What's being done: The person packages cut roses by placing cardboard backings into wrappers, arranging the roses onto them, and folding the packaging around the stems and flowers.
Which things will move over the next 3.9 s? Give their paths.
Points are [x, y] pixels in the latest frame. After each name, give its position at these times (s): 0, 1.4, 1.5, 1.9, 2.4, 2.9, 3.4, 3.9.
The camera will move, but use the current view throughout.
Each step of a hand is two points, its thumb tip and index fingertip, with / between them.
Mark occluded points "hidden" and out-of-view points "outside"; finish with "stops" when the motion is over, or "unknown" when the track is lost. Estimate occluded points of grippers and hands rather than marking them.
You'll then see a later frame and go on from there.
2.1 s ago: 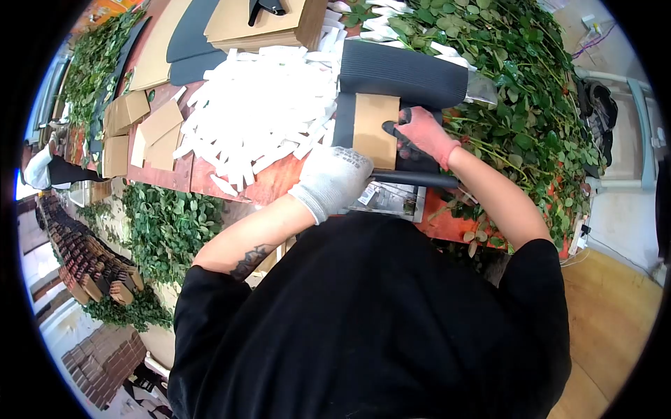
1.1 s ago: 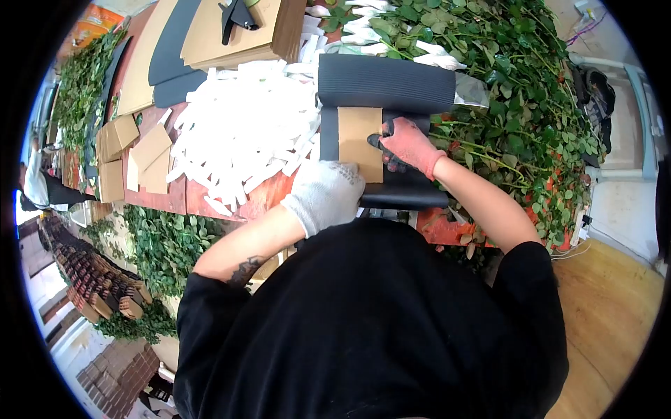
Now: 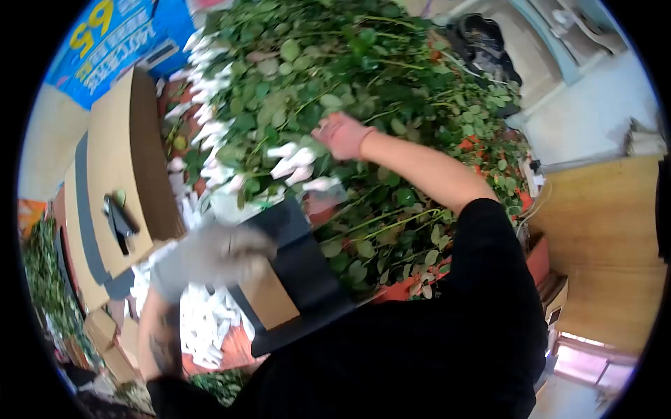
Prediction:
bunch of pink roses: [325, 162] [593, 259] [406, 280] [293, 280] [279, 290] [284, 291] [281, 283] [296, 266]
white foam net sleeve: hidden hidden hidden [266, 315] [263, 311] [283, 337] [267, 323] hidden
white foam net sleeve: hidden hidden hidden [268, 286] [268, 298] [268, 310] [261, 311] [261, 311]
left hand: [268, 271]/[269, 254] [293, 350]/[280, 325] [292, 348]/[281, 327] [293, 348]/[279, 337] [265, 329]/[250, 312] [260, 314]/[248, 293] [249, 327]/[240, 313] [265, 315]/[267, 294]

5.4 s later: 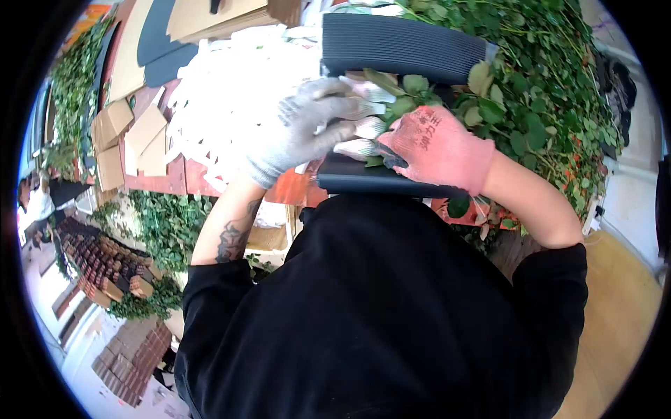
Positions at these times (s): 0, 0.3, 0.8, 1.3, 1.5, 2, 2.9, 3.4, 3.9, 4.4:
bunch of pink roses: [404, 113] [399, 116] [408, 117] [401, 116] [397, 114] [387, 119] [388, 116] [396, 119] [395, 119] [389, 118]
white foam net sleeve: [356, 149] [357, 150] [332, 149] hidden hidden hidden hidden hidden hidden hidden
white foam net sleeve: [368, 127] [368, 127] [368, 127] [368, 127] [368, 127] [368, 127] [341, 134] hidden hidden hidden
white foam net sleeve: [371, 108] [371, 108] [371, 108] [371, 108] [371, 108] [371, 108] [371, 108] [371, 108] [371, 108] [345, 110]
left hand: [353, 142]/[359, 110] [341, 153]/[338, 141] [298, 153]/[295, 151] [346, 136]/[368, 131] [338, 141]/[363, 136] [339, 169]/[356, 164] [314, 128]/[317, 120] [327, 166]/[337, 141] [355, 171]/[358, 145] [341, 112]/[336, 96]
right hand: [405, 166]/[393, 141] [393, 160]/[385, 141] [390, 159]/[380, 141] [400, 157]/[386, 145] [396, 148]/[383, 133] [384, 140]/[380, 120] [394, 141]/[381, 114] [397, 144]/[383, 120] [396, 127]/[385, 103] [397, 122]/[378, 97]

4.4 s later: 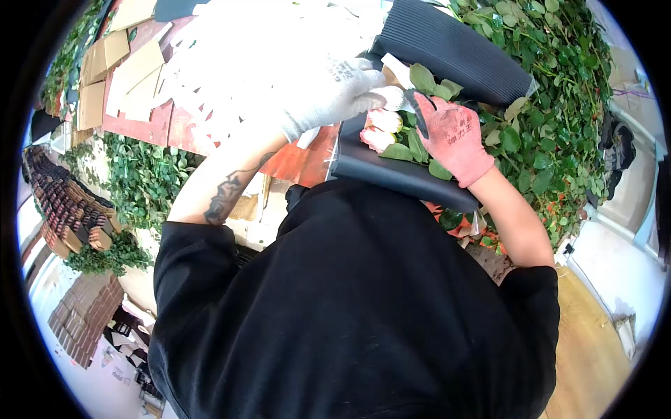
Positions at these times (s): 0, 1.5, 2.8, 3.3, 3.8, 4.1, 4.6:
bunch of pink roses: [419, 117] [424, 121] [413, 119] [422, 131] [408, 119] [427, 134] [409, 122]
left hand: [381, 97]/[377, 79] [392, 181]/[391, 135] [372, 91]/[373, 86] [331, 65]/[333, 55] [367, 100]/[366, 94] [334, 77]/[334, 70] [361, 118]/[361, 111]
right hand: [425, 123]/[414, 93] [428, 122]/[415, 101] [426, 131]/[422, 104] [429, 126]/[421, 104] [434, 132]/[427, 102] stops

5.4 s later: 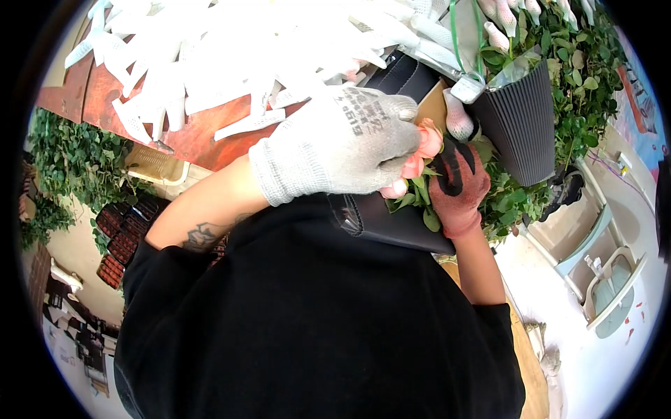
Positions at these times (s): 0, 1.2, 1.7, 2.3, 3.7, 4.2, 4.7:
left hand: [400, 162]/[397, 149] [392, 162]/[385, 140] [369, 137]/[371, 122] [382, 166]/[369, 149] [360, 98]/[376, 84] [379, 92]/[391, 73] [383, 163]/[385, 140]
right hand: [435, 167]/[447, 146] [442, 173]/[447, 152] [431, 160]/[441, 143] [426, 151]/[438, 130] [422, 145]/[440, 107] [423, 184]/[442, 155] [427, 173]/[440, 148]

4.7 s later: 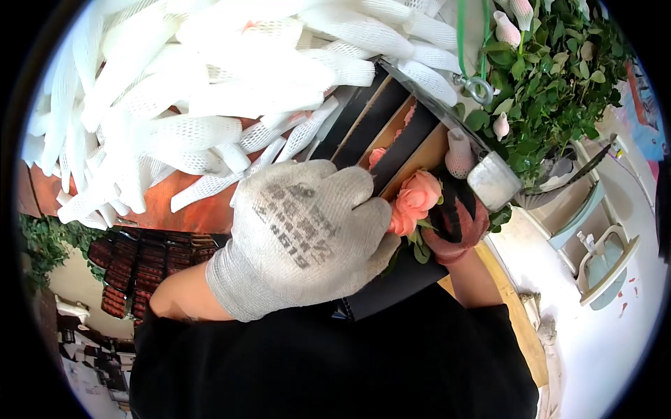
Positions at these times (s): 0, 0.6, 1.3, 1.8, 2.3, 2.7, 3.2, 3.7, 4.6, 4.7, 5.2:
bunch of pink roses: [419, 218] [421, 217] [419, 217] [414, 219] [419, 219] [415, 216] [422, 210] [437, 217] [419, 190] [418, 190] [442, 205]
white foam net sleeve: [458, 154] [458, 154] [458, 154] [458, 154] [458, 154] [458, 154] [458, 154] [458, 154] [437, 160] [431, 163] hidden
left hand: [370, 237]/[371, 215] [383, 229]/[385, 224] [373, 236]/[384, 221] [351, 200]/[376, 188] [368, 213]/[378, 213] [340, 159]/[358, 131] [396, 312]/[404, 246] [404, 289]/[420, 239] [408, 173]/[426, 157] [387, 172]/[417, 145] [409, 280]/[435, 232]
right hand: [419, 201]/[436, 181] [421, 205]/[438, 186] [421, 204]/[434, 188] [419, 203]/[430, 185] [417, 202]/[430, 178] [418, 203]/[432, 176] [425, 209]/[440, 185] [462, 195]/[487, 175] [444, 177]/[465, 154] [441, 178]/[461, 151] [449, 185]/[460, 161]

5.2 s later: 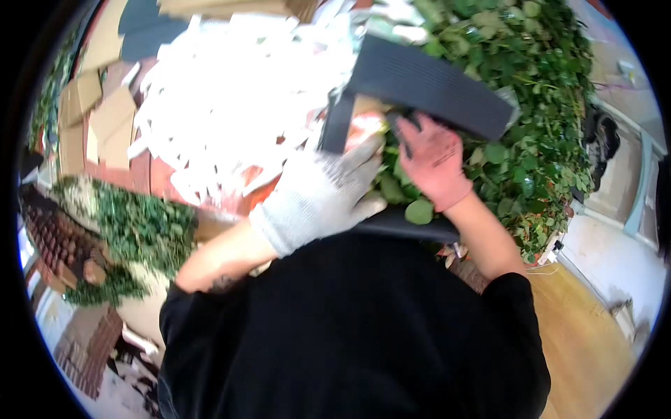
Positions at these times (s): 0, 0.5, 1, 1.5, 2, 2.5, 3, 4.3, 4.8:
bunch of pink roses: [398, 157] [407, 172] stops
single rose with white net sleeve: hidden hidden outside [464, 23] [453, 39] [453, 39] [453, 39] hidden hidden
single rose with white net sleeve: hidden hidden outside outside outside [481, 13] [467, 26] [408, 113] [401, 115]
left hand: [370, 203]/[371, 158] [383, 183]/[378, 141] [381, 183]/[382, 138] [382, 183]/[382, 137] [378, 185]/[383, 138] [379, 181]/[383, 136] [383, 184]/[382, 138] [376, 190]/[377, 147] [363, 111]/[353, 114]
right hand: [402, 144]/[396, 123] [516, 29]/[513, 13] outside [499, 17]/[498, 9] [495, 6]/outside [497, 6]/outside [487, 8]/outside [417, 139]/[409, 120] [412, 135]/[400, 118]

